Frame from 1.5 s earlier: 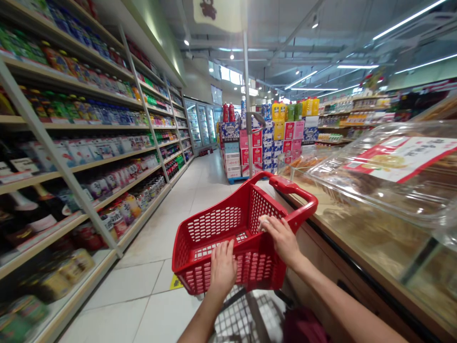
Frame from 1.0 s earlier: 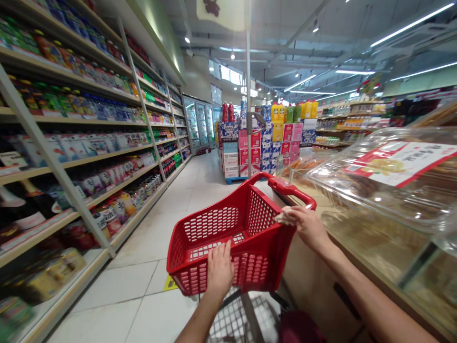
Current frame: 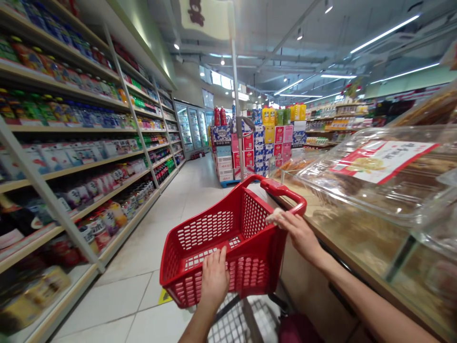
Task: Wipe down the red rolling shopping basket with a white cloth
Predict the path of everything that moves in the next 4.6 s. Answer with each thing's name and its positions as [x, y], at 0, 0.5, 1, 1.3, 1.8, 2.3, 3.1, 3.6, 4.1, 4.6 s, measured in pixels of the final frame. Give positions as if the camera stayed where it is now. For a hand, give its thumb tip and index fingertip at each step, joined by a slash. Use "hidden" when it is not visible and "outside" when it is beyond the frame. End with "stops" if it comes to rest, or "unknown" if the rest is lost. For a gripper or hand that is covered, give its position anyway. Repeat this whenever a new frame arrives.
white cloth: [276, 218] [285, 207] [265, 227] [261, 230] [283, 210] [260, 228] [262, 228] [268, 220] [264, 224] [240, 237]
left hand: [222, 269]/[224, 248] [222, 269]/[224, 247] [223, 268]/[224, 247] [224, 268]/[224, 247] [224, 269]/[224, 247] [222, 269]/[223, 247] [221, 269]/[224, 248] [223, 270]/[225, 247] [216, 273]/[216, 250] [208, 276]/[210, 253]
right hand: [293, 224]/[279, 215] [290, 225]/[277, 213] [284, 233]/[270, 225] [270, 233]/[258, 223] [285, 221]/[275, 214] [266, 232]/[257, 227] [279, 230]/[266, 226] [274, 232]/[262, 226] [270, 234]/[258, 226] [256, 242]/[242, 237]

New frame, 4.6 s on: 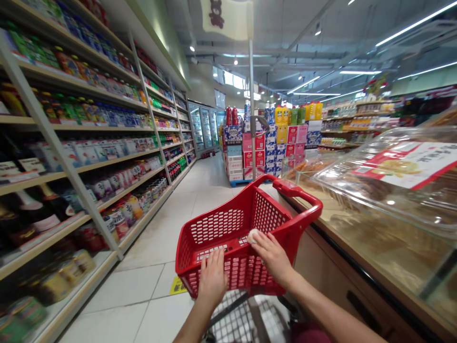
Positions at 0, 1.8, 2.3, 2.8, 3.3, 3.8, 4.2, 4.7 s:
red rolling shopping basket: [240, 237] [242, 249] [254, 248] [255, 261] [263, 260] [267, 260] [271, 259] [268, 263]
white cloth: [253, 236] [259, 292] [306, 291] [276, 312] [310, 295] [276, 319] [279, 318] [259, 329]
left hand: [221, 271]/[223, 250] [242, 307]/[239, 286] [273, 316]/[272, 301] outside/[258, 305] outside/[258, 312] outside/[258, 317] outside/[271, 306] [254, 321]/[259, 305]
right hand: [270, 243]/[256, 236] [263, 312]/[253, 296] [301, 315]/[294, 296] [295, 339]/[279, 317] [307, 329]/[293, 299] [299, 342]/[281, 316] outside/[277, 313] [327, 339]/[318, 297]

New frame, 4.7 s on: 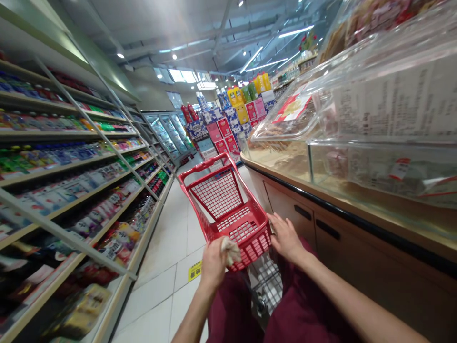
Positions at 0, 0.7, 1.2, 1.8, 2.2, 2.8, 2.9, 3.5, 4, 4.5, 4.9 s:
red rolling shopping basket: [227, 210] [227, 209] [225, 209] [227, 212] [227, 212] [222, 210] [222, 210] [220, 210] [212, 209] stops
white cloth: [230, 251] [239, 239] [245, 236] [216, 246] [214, 246] [241, 231] [244, 230] [238, 234] [235, 234] [240, 244] [233, 256]
left hand: [224, 247]/[228, 239] [233, 247]/[236, 232] [238, 243]/[241, 230] [219, 249]/[223, 234] [217, 250]/[221, 234] [243, 242]/[240, 223] [249, 244]/[240, 223] [223, 260]/[221, 241] [235, 244]/[233, 234] [239, 248]/[238, 245] [238, 262]/[239, 253]
right hand: [275, 237]/[265, 216] [277, 242]/[265, 232] [272, 242]/[259, 234] [278, 238]/[266, 229] [274, 237]/[263, 230] [244, 242]/[239, 225] [239, 239]/[238, 221] [247, 238]/[236, 233] [240, 232]/[234, 224] [248, 239]/[240, 230] [237, 278]/[229, 261]

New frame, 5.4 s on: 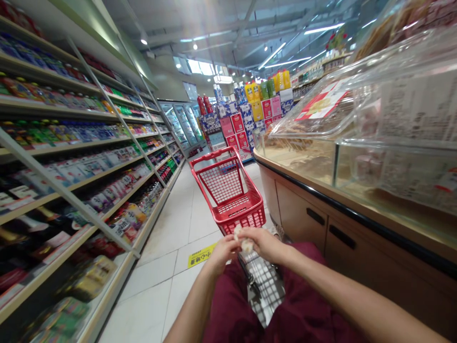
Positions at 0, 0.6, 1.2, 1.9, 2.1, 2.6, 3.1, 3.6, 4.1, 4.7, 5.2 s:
white cloth: [243, 239] [256, 206] [246, 221] [244, 233] [262, 211] [242, 226] [254, 220] [248, 247] [253, 233] [272, 231] [268, 241]
left hand: [239, 242]/[242, 235] [227, 238]/[228, 222] [230, 241]/[229, 223] [229, 251]/[229, 230] [230, 253]/[228, 230] [232, 253]/[229, 229] [233, 252]/[230, 229] [222, 245]/[224, 221] [225, 243]/[231, 226] [231, 251]/[232, 228] [230, 249]/[232, 229]
right hand: [251, 239]/[236, 233] [258, 214]/[249, 203] [253, 220]/[242, 214] [256, 231]/[242, 224] [267, 216]/[258, 205] [250, 230]/[239, 222] [262, 225]/[251, 215] [248, 256]/[237, 253] [262, 244]/[249, 237] [279, 236]/[265, 224] [277, 244]/[261, 234]

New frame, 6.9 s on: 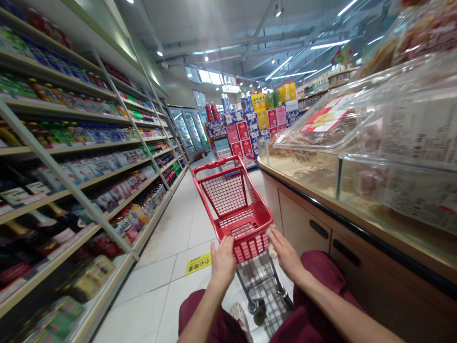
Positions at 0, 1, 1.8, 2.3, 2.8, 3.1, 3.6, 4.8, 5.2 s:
white cloth: [272, 240] [258, 230] [268, 222] [264, 223] [253, 232] [260, 228] [245, 238] [258, 230] [267, 221]
right hand: [282, 247]/[267, 233] [264, 234]/[253, 223] [272, 229]/[263, 217] [268, 230]/[259, 219] [261, 241]/[248, 228] [265, 234]/[255, 221] [255, 240]/[244, 230] [262, 235]/[255, 222] [273, 228]/[264, 214]

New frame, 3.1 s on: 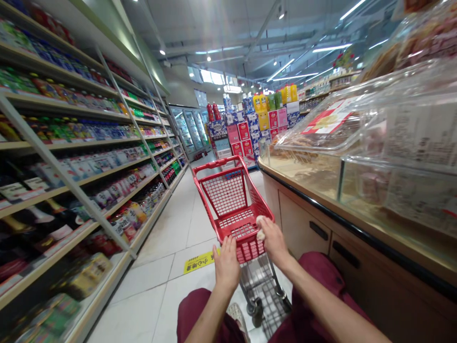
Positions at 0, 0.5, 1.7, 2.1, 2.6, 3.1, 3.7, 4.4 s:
white cloth: [261, 228] [245, 238] [258, 230] [267, 221] [259, 229] [243, 239] [258, 228] [237, 241]
right hand: [265, 235]/[256, 221] [255, 240]/[244, 229] [262, 235]/[255, 222] [273, 228]/[265, 214] [265, 236]/[254, 222] [254, 246]/[240, 234] [265, 233]/[255, 221] [249, 242]/[237, 230]

